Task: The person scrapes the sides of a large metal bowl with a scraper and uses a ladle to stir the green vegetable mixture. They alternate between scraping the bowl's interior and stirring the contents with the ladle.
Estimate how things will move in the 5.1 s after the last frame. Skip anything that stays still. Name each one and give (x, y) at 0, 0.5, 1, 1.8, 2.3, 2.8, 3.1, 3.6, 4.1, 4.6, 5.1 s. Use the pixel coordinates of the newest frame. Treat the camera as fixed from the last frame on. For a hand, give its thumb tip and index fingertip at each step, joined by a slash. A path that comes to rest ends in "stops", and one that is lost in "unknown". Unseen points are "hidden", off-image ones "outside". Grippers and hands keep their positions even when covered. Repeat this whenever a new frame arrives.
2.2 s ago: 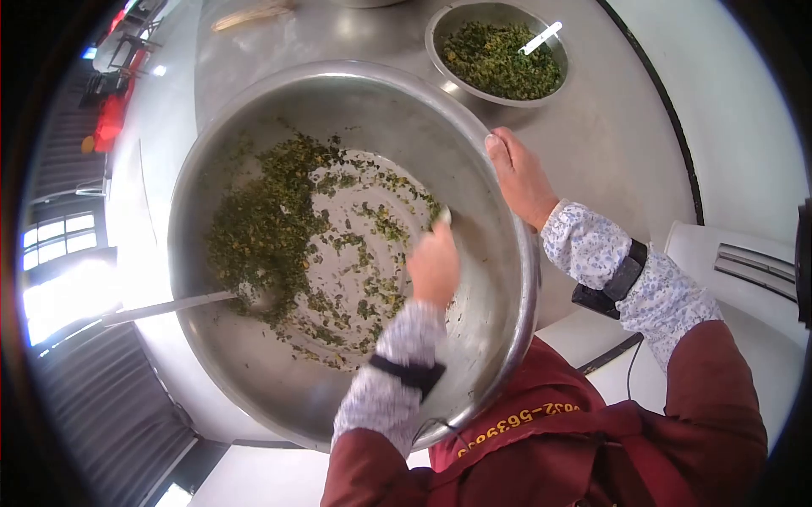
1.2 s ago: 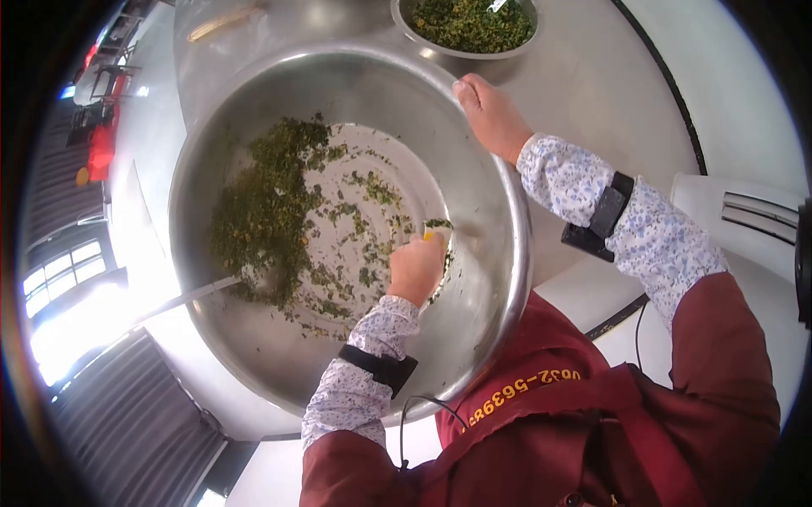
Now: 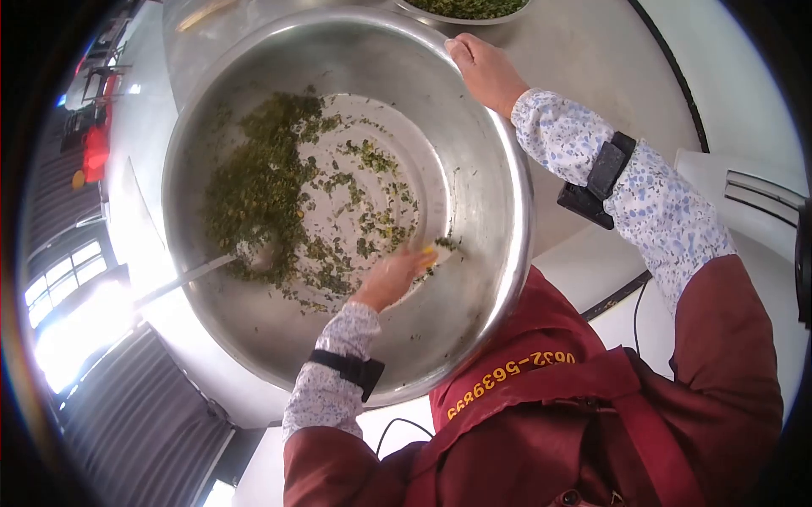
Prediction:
yellow and white scraper: (434, 253) (374, 230) (439, 198) (313, 264) (348, 256) (315, 224) (296, 228) (363, 204) (385, 163) (329, 244) (412, 193)
chopped green vegetable mixture: (264, 188) (256, 197) (264, 190) (248, 206) (241, 222) (254, 221) (254, 221) (257, 208) (257, 181) (262, 182) (266, 190)
left hand: (423, 267)/(429, 255) (361, 246)/(367, 234) (408, 201)/(422, 193) (308, 281)/(313, 267) (337, 274)/(342, 261) (317, 245)/(308, 225) (306, 248)/(301, 233) (356, 213)/(354, 205) (373, 160)/(373, 160) (327, 245)/(326, 238) (414, 196)/(401, 194)
right hand: (448, 41)/(453, 55) (449, 42)/(456, 48) (449, 42)/(456, 52) (463, 39)/(468, 31) (469, 50)/(467, 33) (486, 238)/(477, 220) (482, 240)/(474, 227) (484, 239)/(478, 227) (490, 236)/(483, 223) (495, 237)/(489, 229) (496, 237)/(489, 227)

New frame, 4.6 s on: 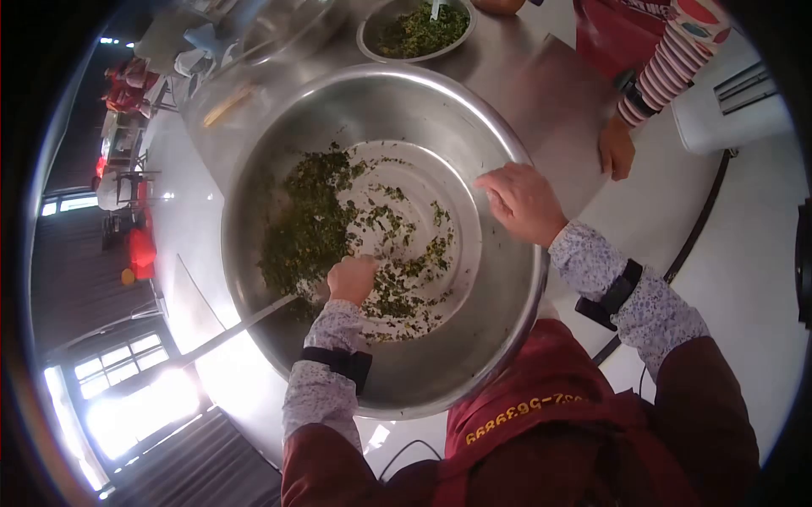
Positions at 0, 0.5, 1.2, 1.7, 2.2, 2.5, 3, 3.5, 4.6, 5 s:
yellow and white scraper: (377, 262) (436, 202) (431, 227) (407, 313) (463, 266) (371, 309) (388, 302) (410, 326) (419, 305) (424, 285)
chopped green vegetable mixture: (311, 224) (315, 227) (315, 233) (317, 235) (318, 243) stops
left hand: (375, 262)/(374, 259) (438, 203)/(427, 207) (433, 229)/(423, 233) (402, 318)/(403, 313) (461, 277)/(453, 270) (380, 325)/(378, 322) (383, 316)/(387, 306) (397, 337)/(395, 334) (408, 313)/(409, 302) (414, 298)/(412, 288)

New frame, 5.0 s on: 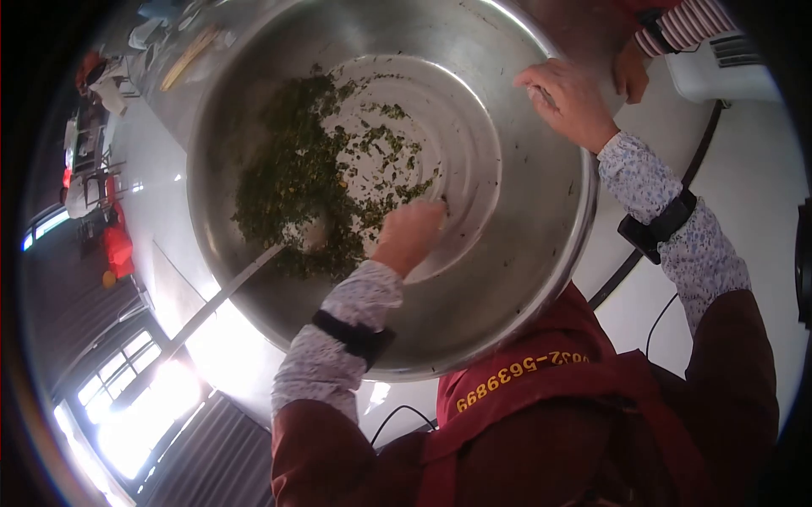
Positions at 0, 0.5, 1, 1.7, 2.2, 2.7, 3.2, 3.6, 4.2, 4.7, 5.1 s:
yellow and white scraper: (441, 212) (421, 191) (409, 186) (441, 167) (417, 154) (412, 139) (412, 120) (416, 103) (430, 86) (414, 33) (337, 70)
chopped green vegetable mixture: (299, 176) (297, 160) (294, 155) (298, 150) (293, 147) (292, 142) (290, 140) (284, 136) (286, 134) (281, 139) (305, 172)
left hand: (430, 228)/(427, 216) (418, 199)/(416, 189) (400, 192)/(402, 184) (430, 172)/(431, 164) (408, 158)/(405, 150) (403, 145)/(404, 136) (403, 125)/(401, 116) (403, 109)/(405, 96) (420, 90)/(430, 80) (395, 57)/(408, 32) (280, 136)/(279, 139)

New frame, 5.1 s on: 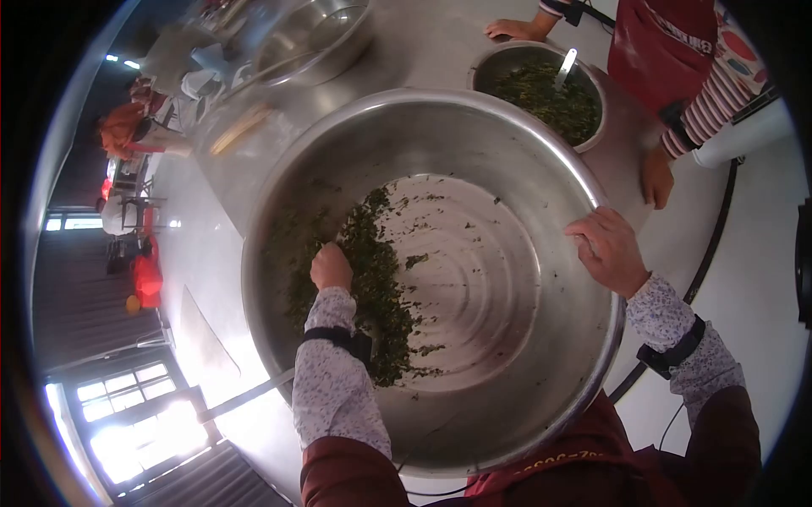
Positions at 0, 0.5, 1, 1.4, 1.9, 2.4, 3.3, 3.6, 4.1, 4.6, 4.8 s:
yellow and white scraper: (395, 193) (321, 230) (299, 221) (291, 212) (278, 237) (274, 263) (276, 334) (322, 302) (400, 192) (384, 217) (393, 209)
chopped green vegetable mixture: (360, 286) (357, 287) (356, 288) (356, 291) (354, 292) (348, 291) (338, 313) (348, 303) (371, 292) (369, 297) (372, 300)
left hand: (337, 246)/(335, 248) (332, 238)/(318, 225) (310, 228)/(302, 214) (310, 230)/(296, 216) (293, 249)/(282, 240) (291, 273)/(275, 261) (303, 351)/(276, 338) (338, 318)/(320, 302) (391, 195)/(392, 190) (375, 224)/(377, 216) (384, 216)/(386, 210)

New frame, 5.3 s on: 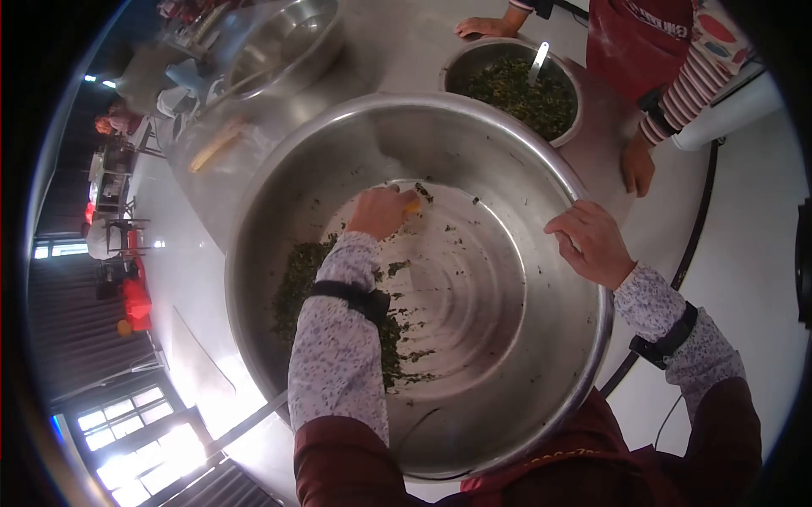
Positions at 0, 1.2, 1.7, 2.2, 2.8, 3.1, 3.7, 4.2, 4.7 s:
yellow and white scraper: (414, 203) (370, 267) (375, 275) (456, 231) (423, 191) (342, 232) (356, 282) (411, 301) (392, 281)
chopped green vegetable mixture: (317, 308) (319, 310) (324, 312) (330, 311) (336, 309) (354, 318) (349, 320) (332, 306) (330, 312)
left hand: (407, 211)/(411, 201) (371, 285)/(366, 280) (378, 286)/(367, 273) (452, 249)/(446, 236) (411, 206)/(418, 195) (347, 239)/(341, 226) (360, 286)/(351, 277) (404, 312)/(402, 297) (398, 296)/(389, 278)

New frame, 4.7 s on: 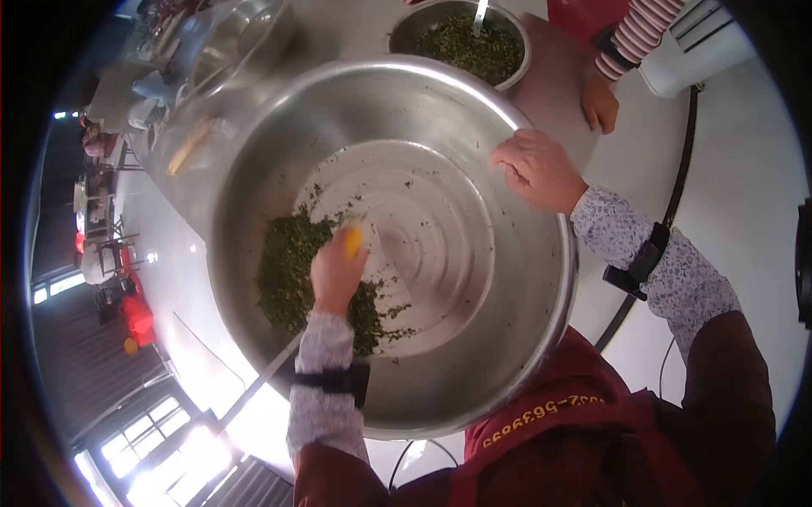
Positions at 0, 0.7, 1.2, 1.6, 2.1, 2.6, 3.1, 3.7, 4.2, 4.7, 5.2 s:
yellow and white scraper: (354, 237) (437, 281) (401, 345) (452, 329) (475, 291) (481, 318) (417, 307) (429, 336) (410, 352) (356, 379) (236, 415)
long metal ladle: (270, 370) (270, 370) (270, 370) (270, 370) (270, 370) (270, 370) (270, 370) (270, 370) (270, 370) (270, 370) (253, 402)
chopped green vegetable mixture: (302, 276) (321, 280) (319, 289) (322, 294) (306, 312) (315, 304) (310, 302) (313, 307) (302, 306) stops
left hand: (361, 250)/(351, 234) (440, 291)/(436, 280) (398, 352)/(396, 338) (444, 336)/(443, 328) (465, 307)/(468, 293) (472, 324)/(477, 314) (413, 316)/(408, 302) (421, 342)/(421, 328) (401, 353)/(401, 348) (349, 389)/(349, 370) (228, 419)/(241, 414)
right hand: (513, 171)/(505, 169) (508, 170)/(503, 171) (508, 169)/(502, 167) (509, 165)/(503, 163) (560, 228)/(554, 216) (576, 398)/(573, 392) (559, 397)/(554, 392) (541, 392)/(535, 386) (471, 436)/(466, 430) (448, 452)/(444, 446) (309, 455)/(306, 444)

